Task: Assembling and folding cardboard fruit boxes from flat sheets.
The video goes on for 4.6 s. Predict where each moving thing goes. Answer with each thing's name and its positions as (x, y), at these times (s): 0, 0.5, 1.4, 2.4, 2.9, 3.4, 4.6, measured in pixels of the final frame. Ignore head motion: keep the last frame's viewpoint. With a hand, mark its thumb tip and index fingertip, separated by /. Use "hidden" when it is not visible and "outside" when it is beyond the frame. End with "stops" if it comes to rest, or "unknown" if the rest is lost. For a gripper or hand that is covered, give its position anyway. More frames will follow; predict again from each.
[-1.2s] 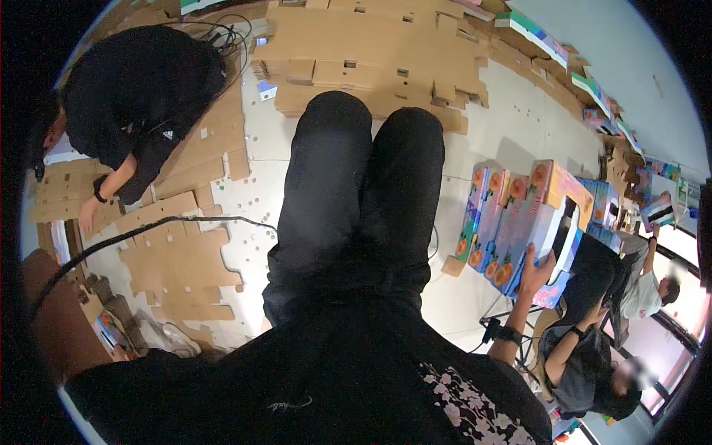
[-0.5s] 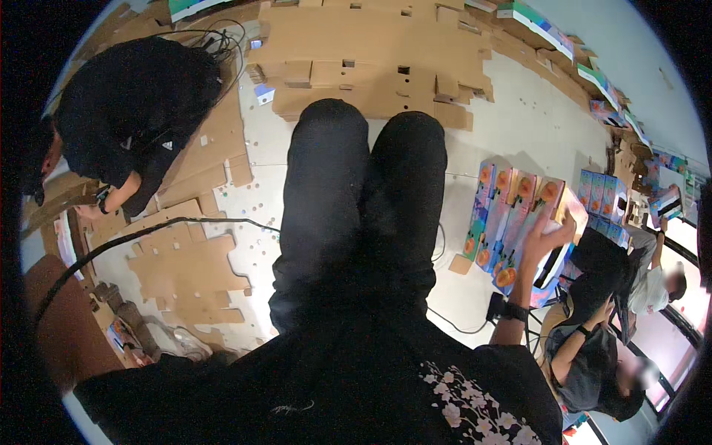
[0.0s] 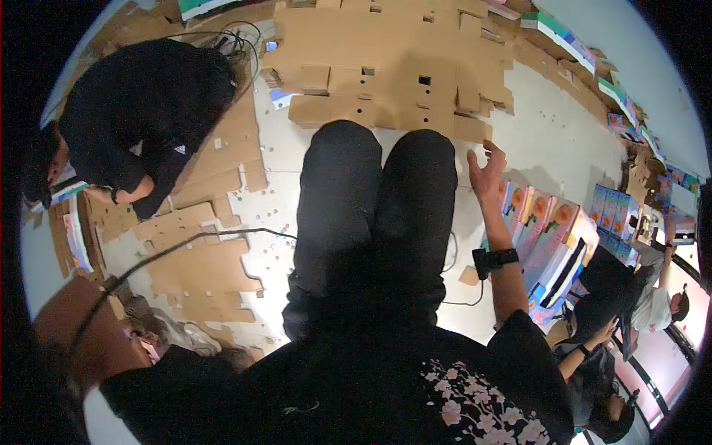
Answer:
die-cut cardboard box sheet: (394, 60) (397, 59) (409, 27) (393, 142) (370, 181) (370, 180) (380, 192)
left hand: (338, 219)/(340, 198) (324, 211)/(326, 194) (371, 206)/(382, 199) (366, 290)/(380, 254) (299, 256)/(297, 241) (308, 267)/(297, 245) (315, 277)/(301, 250)
right hand: (467, 155)/(487, 141) (464, 135)/(484, 139) (541, 153)/(537, 162) (460, 245)/(469, 228) (443, 295)/(441, 283) (444, 274)/(445, 266) (501, 277)/(502, 261)

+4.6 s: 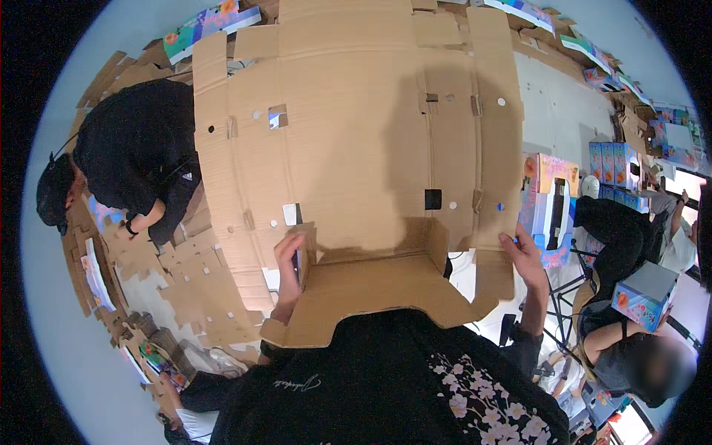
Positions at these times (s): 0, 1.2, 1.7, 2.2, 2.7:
die-cut cardboard box sheet: (356, 161) (348, 163) (344, 163) (345, 165) (380, 173)
left hand: (320, 262)/(302, 237) (268, 274)/(222, 242) (223, 291)/(220, 268) (273, 304)/(224, 255) (324, 309)/(352, 252)
right hand: (503, 236)/(501, 222) (426, 279)/(459, 209) (421, 275)/(417, 209) (416, 278)/(408, 210) (434, 296)/(412, 237)

